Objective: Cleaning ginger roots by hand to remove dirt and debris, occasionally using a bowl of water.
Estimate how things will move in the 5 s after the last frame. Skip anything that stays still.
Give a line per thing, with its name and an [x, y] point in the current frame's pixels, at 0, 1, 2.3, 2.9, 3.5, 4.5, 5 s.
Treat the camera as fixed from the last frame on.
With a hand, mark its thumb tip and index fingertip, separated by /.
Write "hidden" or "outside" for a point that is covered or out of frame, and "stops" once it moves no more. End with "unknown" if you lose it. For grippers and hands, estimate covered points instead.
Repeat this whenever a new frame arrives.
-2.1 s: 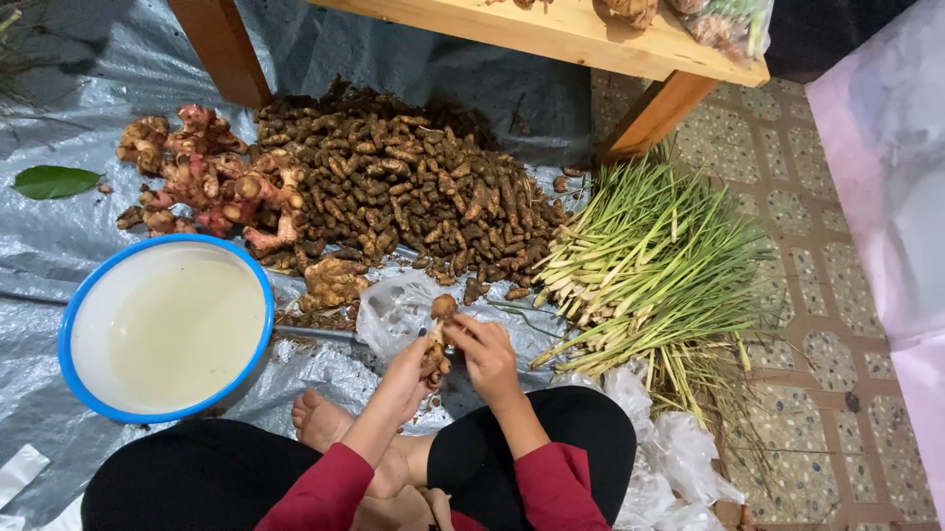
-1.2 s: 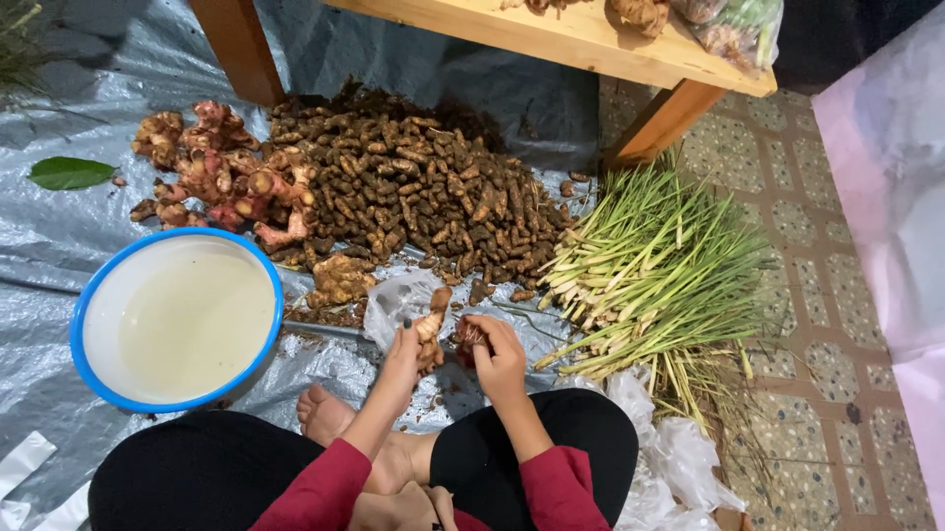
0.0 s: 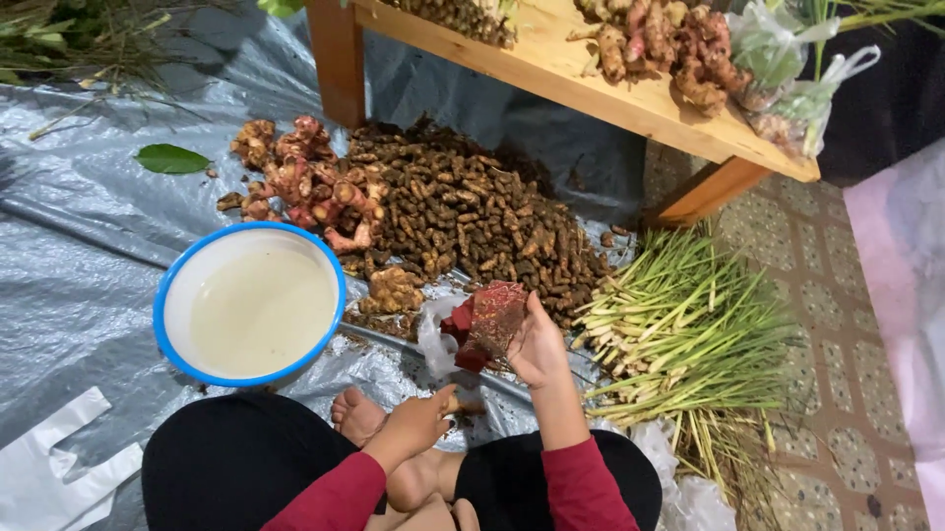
dark red scrubbing cloth: [486, 323] [406, 333] [390, 311] [367, 315] [363, 307] [359, 298] [357, 301]
left hand: [442, 425]/[452, 385] [372, 313]/[380, 318] [372, 318]/[371, 296] [363, 308]/[350, 283] [353, 305]/[346, 299] [358, 302]/[353, 280] [357, 300]/[355, 285]
right hand: [536, 297]/[525, 308] [431, 303]/[435, 304] [384, 296]/[378, 286] [323, 286]/[308, 284] [334, 296]/[336, 293] [312, 265]/[323, 270] [344, 285]/[345, 286]

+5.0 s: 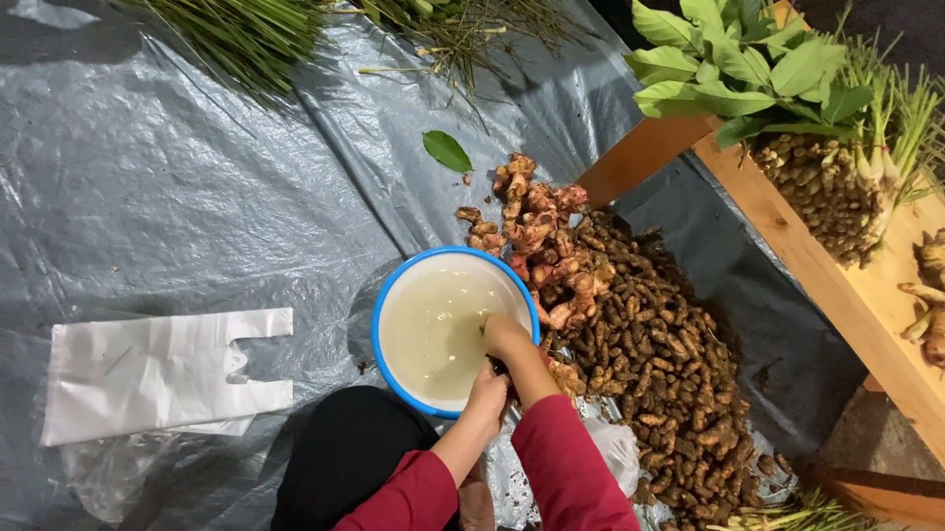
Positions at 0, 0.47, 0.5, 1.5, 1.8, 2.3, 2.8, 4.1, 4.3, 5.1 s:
dark red scrubbing cloth: [499, 366] [496, 363] [495, 362] [501, 366] [499, 367] [499, 363] [511, 370] [513, 374] [515, 365] [521, 367]
left hand: [511, 374]/[512, 356] [507, 376]/[504, 356] [508, 376]/[502, 354] [519, 379]/[518, 353] [512, 374]/[513, 355] [520, 380]/[510, 358] [529, 382]/[528, 357] [530, 386]/[530, 360] [531, 386]/[529, 360] [524, 371]/[522, 361]
right hand: [491, 340]/[488, 339] [481, 348]/[472, 344] [479, 345]/[469, 343] [479, 314]/[486, 328] [479, 332]/[482, 329] [476, 337]/[467, 334] [475, 314]/[482, 321] [485, 324]/[492, 336] [480, 308]/[482, 322] [552, 294]/[519, 299]

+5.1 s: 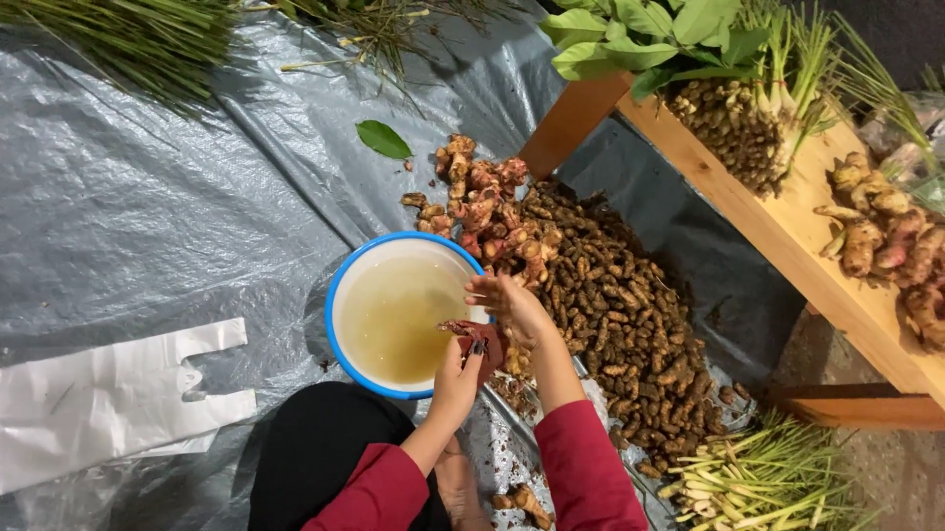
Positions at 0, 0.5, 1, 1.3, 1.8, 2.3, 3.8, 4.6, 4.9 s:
knobby tan ginger root: [523, 501] [523, 501] [523, 501] [523, 501] [523, 501] [523, 501] [518, 490] [596, 461] [600, 468]
dark red scrubbing cloth: [480, 344] [513, 366] [563, 426] [583, 445] [606, 454] [617, 469] [645, 497] [590, 477] [601, 478]
left hand: [482, 346]/[481, 338] [514, 403]/[513, 403] [572, 437]/[555, 411] [572, 441]/[562, 433] [604, 436]/[596, 431] [617, 444]/[622, 438] [502, 499]/[486, 493] [582, 491]/[563, 501] [586, 497]/[561, 507]
right hand: [501, 267]/[472, 278] [520, 385]/[522, 362] [575, 436]/[579, 423] [606, 452]/[605, 447] [633, 471]/[634, 461] [639, 487]/[644, 476] [688, 503]/[674, 488] [597, 478]/[610, 452] [600, 474]/[609, 475]

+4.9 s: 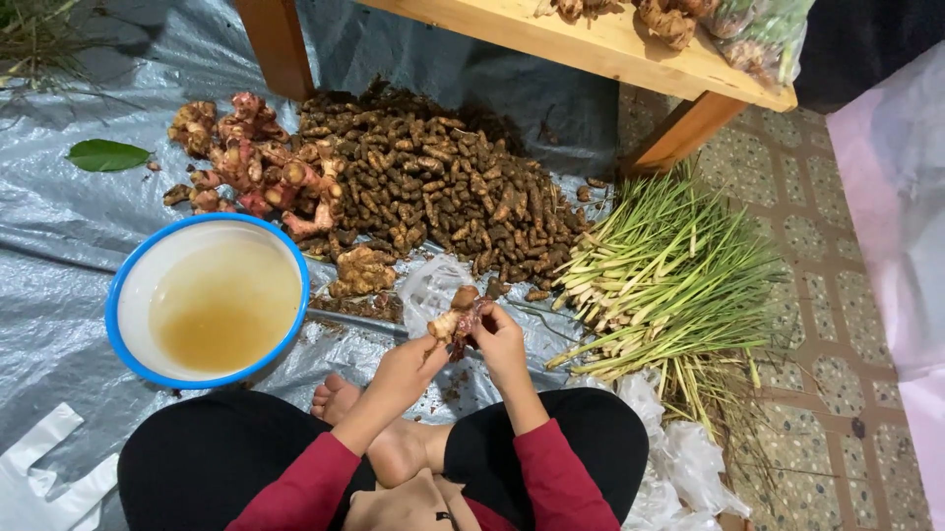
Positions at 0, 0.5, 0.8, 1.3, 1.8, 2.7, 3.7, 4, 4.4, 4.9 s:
dark red scrubbing cloth: [470, 326] [472, 334] [468, 332] [472, 335] [461, 331] [473, 319] [472, 331] [482, 354] [491, 324] [479, 338]
left hand: [444, 349]/[432, 369] [435, 340]/[445, 352] [439, 335]/[421, 315] [431, 325]/[440, 318] [435, 334]/[435, 316] [428, 308]/[439, 325] [439, 322]/[449, 337] [430, 326]/[438, 334] [427, 335]/[434, 341] [439, 334]/[444, 334]
right hand: [468, 323]/[474, 320] [481, 307]/[474, 306] [475, 312]/[475, 307] [486, 313]/[473, 316] [463, 332]/[464, 319] [479, 323]/[477, 312] [475, 331]/[470, 325] [492, 339]/[487, 328] [493, 322]/[493, 305] [496, 323]/[490, 321]

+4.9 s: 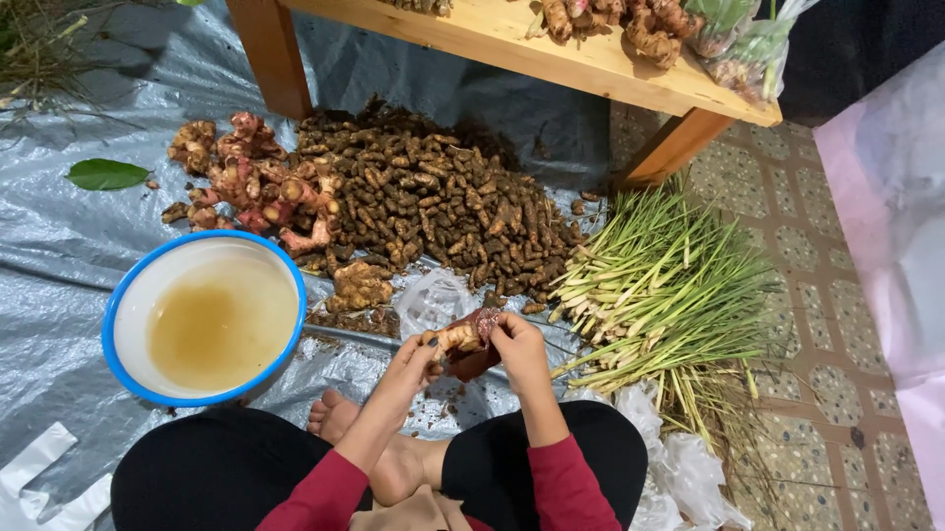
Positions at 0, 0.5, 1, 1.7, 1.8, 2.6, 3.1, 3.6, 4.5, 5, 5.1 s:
knobby tan ginger root: [453, 339] [433, 329] [424, 321] [425, 349] [424, 347] [428, 352] [429, 355] [419, 350] [420, 336] [467, 316] [483, 312]
dark red scrubbing cloth: [475, 347] [473, 340] [454, 343] [465, 352] [461, 356] [461, 359] [449, 346] [458, 353] [481, 362] [487, 356] [487, 356]
left hand: [436, 343]/[441, 343] [424, 331]/[436, 325] [423, 331]/[423, 315] [410, 326]/[437, 314] [400, 319]/[445, 313] [405, 324]/[442, 322] [414, 314]/[428, 328] [398, 311]/[430, 320] [410, 313]/[414, 312] [465, 315]/[451, 290] [456, 310]/[437, 272]
right hand: [492, 332]/[486, 329] [483, 332]/[483, 328] [460, 358]/[455, 352] [468, 344]/[460, 333] [465, 345]/[457, 334] [468, 343]/[460, 330] [449, 352]/[448, 340] [463, 351]/[458, 333] [484, 350]/[488, 349] [471, 324]/[466, 300] [483, 310]/[483, 295]

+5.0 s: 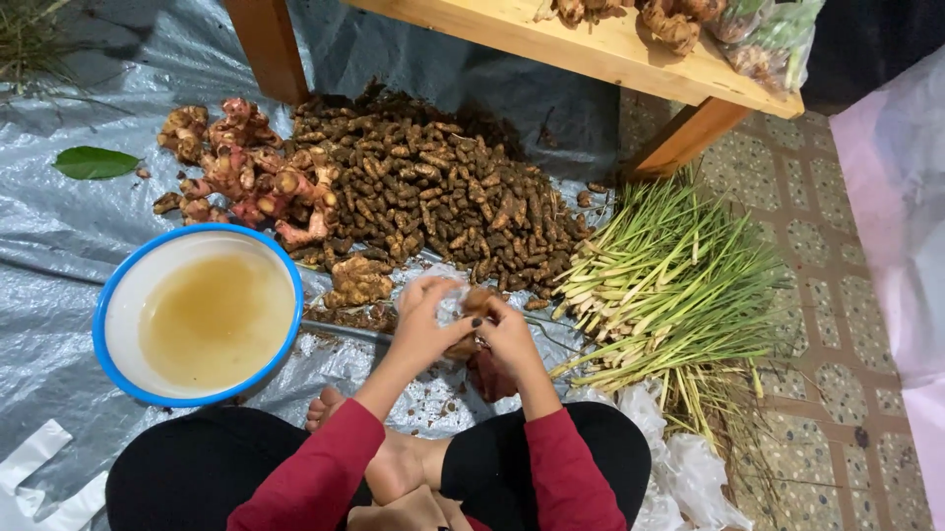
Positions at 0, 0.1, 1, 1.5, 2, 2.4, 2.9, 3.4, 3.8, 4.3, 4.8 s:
knobby tan ginger root: [472, 319] [489, 315] [487, 295] [473, 351] [504, 292] [496, 315] [429, 344] [424, 338] stops
dark red scrubbing cloth: [492, 375] [492, 375] [492, 375] [492, 375] [492, 375] [492, 375] [492, 375] [492, 375] [492, 375] [483, 359] [484, 353]
small clear plastic bag: [439, 296] [445, 307] [429, 303] [435, 346] [440, 297] [435, 331] [420, 338] [418, 339] [416, 340] [419, 337] [430, 328]
left hand: [470, 319]/[456, 292] [461, 313]/[442, 273] [406, 328]/[394, 294] [415, 359]/[413, 361] [407, 308]/[407, 315] [404, 308]/[396, 315] [395, 320]/[382, 331] [394, 365]/[391, 334] [397, 356]/[385, 331] [398, 357]/[381, 331] [427, 344]/[442, 315]
right hand: [476, 327]/[472, 302] [489, 312]/[489, 296] [469, 305]/[473, 285] [462, 347]/[472, 348] [493, 296]/[493, 280] [482, 313]/[489, 299] [428, 338]/[424, 339] [422, 328]/[430, 316] [438, 331]/[431, 323] [479, 369]/[496, 357] [505, 336]/[504, 333]

